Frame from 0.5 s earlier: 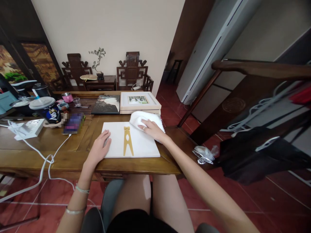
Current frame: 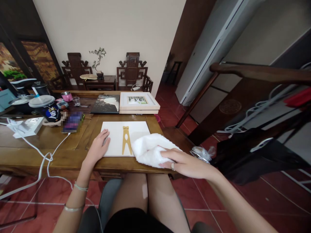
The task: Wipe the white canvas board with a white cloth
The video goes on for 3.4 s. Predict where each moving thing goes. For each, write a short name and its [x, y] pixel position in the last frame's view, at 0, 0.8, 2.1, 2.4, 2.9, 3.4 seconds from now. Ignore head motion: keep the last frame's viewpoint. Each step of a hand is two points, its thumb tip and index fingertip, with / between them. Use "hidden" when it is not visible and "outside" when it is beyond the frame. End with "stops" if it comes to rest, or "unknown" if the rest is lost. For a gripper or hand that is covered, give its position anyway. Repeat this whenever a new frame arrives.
white cloth: [153, 150] [147, 135] [134, 146] [131, 125] [131, 150] [129, 127]
right hand: [160, 165]/[161, 168] [147, 147]/[144, 150] [133, 160]/[132, 163] [126, 132]/[123, 135] [128, 172]/[124, 173] [124, 134]/[121, 135]

